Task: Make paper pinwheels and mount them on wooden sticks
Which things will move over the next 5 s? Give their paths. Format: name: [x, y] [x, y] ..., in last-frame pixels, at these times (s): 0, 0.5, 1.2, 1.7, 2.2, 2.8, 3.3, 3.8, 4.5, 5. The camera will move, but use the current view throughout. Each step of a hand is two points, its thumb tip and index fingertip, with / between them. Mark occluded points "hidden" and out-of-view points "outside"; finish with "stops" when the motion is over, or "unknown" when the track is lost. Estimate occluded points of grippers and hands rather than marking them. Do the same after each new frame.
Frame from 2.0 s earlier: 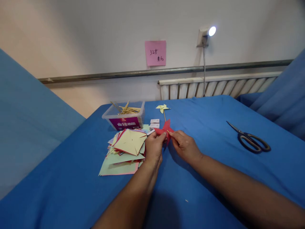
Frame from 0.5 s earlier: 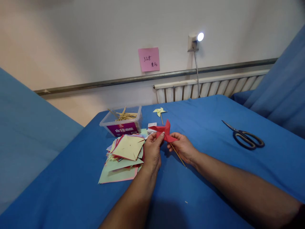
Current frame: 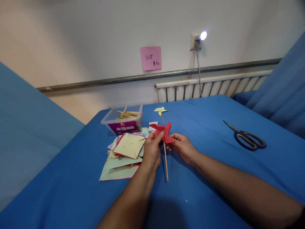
right hand: [168, 138]/[169, 140] [171, 134]/[173, 135] [172, 131]/[173, 136] [171, 132]/[171, 137] [170, 134]/[171, 136] [171, 133]/[172, 136] [171, 133]/[172, 135] [171, 137]/[167, 131] [168, 140]/[171, 135] [165, 144]/[168, 139]

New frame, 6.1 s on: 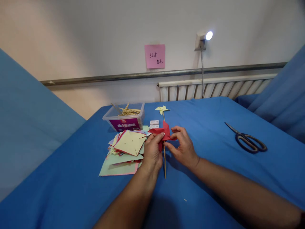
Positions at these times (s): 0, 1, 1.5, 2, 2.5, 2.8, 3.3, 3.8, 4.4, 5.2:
left hand: [165, 133]/[161, 135] [168, 135]/[165, 133] [169, 135]/[166, 133] [165, 135]/[162, 133] [166, 136]/[164, 133] [167, 136]/[166, 133] [166, 135]/[164, 133] [162, 133]/[160, 136] [159, 130]/[160, 130] [163, 131]/[160, 131]
right hand: [167, 143]/[170, 139] [172, 138]/[171, 138] [172, 137]/[174, 132] [170, 143]/[166, 136] [168, 143]/[167, 136] [168, 144]/[167, 137] [167, 144]/[172, 132] [161, 147]/[167, 145] [166, 141]/[169, 142] [162, 149]/[163, 147]

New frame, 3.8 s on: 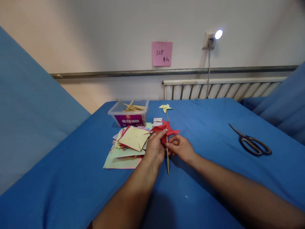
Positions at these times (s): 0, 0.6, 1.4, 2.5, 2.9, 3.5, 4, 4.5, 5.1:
red paper pinwheel on a wooden stick: [166, 130] [167, 125] [165, 128] [161, 128] [162, 128] [162, 123] [159, 125] [161, 124] [172, 116]
left hand: [166, 130]/[164, 132] [164, 127]/[164, 126] [167, 128]/[164, 128] [164, 127]/[160, 127] [163, 127]/[160, 126] [161, 125]/[161, 126] [162, 126]/[160, 127] [164, 126]/[161, 127] [171, 131]/[168, 130]
right hand: [165, 143]/[170, 142] [170, 138]/[172, 139] [166, 145]/[166, 144] [161, 153]/[164, 152] [162, 152]/[165, 152] [166, 147]/[168, 149] [166, 148]/[166, 150] [165, 147]/[166, 149] [174, 136]/[174, 138]

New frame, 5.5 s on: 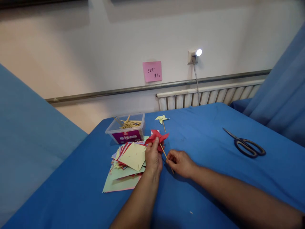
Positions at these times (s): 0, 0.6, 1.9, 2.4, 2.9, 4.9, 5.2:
red paper pinwheel on a wooden stick: [157, 139] [158, 139] [161, 134] [171, 118] stops
left hand: [158, 137]/[158, 140] [159, 138]/[158, 140] [153, 138]/[158, 139] [166, 144]/[164, 143] [167, 144]/[166, 143] [169, 149]/[170, 147] [156, 151]/[155, 145]
right hand: [168, 161]/[168, 163] [167, 162]/[168, 164] [168, 156]/[170, 158] [175, 130]/[175, 134] [172, 125]/[172, 126] [167, 156]/[167, 155] [168, 160]/[167, 159]

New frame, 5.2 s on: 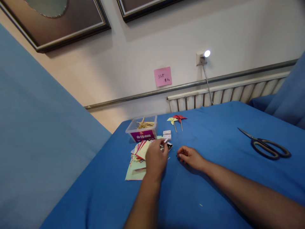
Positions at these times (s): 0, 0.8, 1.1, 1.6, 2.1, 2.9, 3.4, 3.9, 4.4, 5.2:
pale yellow paper square with slits: [144, 149] [153, 146] [149, 127] [183, 138] [185, 136] [184, 136] [178, 140] [176, 138] [179, 137] [179, 137]
left hand: [167, 146]/[166, 141] [148, 150]/[149, 152] [148, 132]/[148, 133] [177, 137]/[178, 135] [180, 139]/[178, 143] [178, 138]/[178, 142] [177, 138]/[176, 134] [177, 138]/[176, 134] [181, 139]/[180, 136] [183, 141]/[180, 135]
right hand: [178, 156]/[178, 155] [178, 157]/[177, 156] [179, 148]/[177, 150] [188, 134]/[184, 136] [188, 135]/[187, 136] [188, 136]/[185, 136] [188, 142]/[187, 134] [183, 145]/[182, 146] [185, 143]/[186, 145] [186, 143]/[186, 146]

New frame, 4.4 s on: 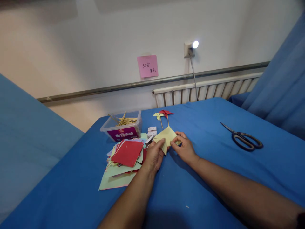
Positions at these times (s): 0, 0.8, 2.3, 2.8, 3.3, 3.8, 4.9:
pale yellow paper square with slits: [165, 137] [165, 137] [167, 138] [173, 147] [172, 145] [171, 142] [161, 138]
left hand: [167, 139]/[166, 135] [170, 141]/[166, 134] [169, 141]/[166, 134] [172, 150]/[172, 142] [171, 145]/[166, 136] [172, 143]/[169, 142] [163, 140]/[161, 136]
right hand: [171, 142]/[172, 145] [172, 143]/[172, 145] [174, 137]/[179, 130] [174, 145]/[172, 134] [173, 144]/[172, 137] [173, 139]/[175, 136] [171, 153]/[164, 145]

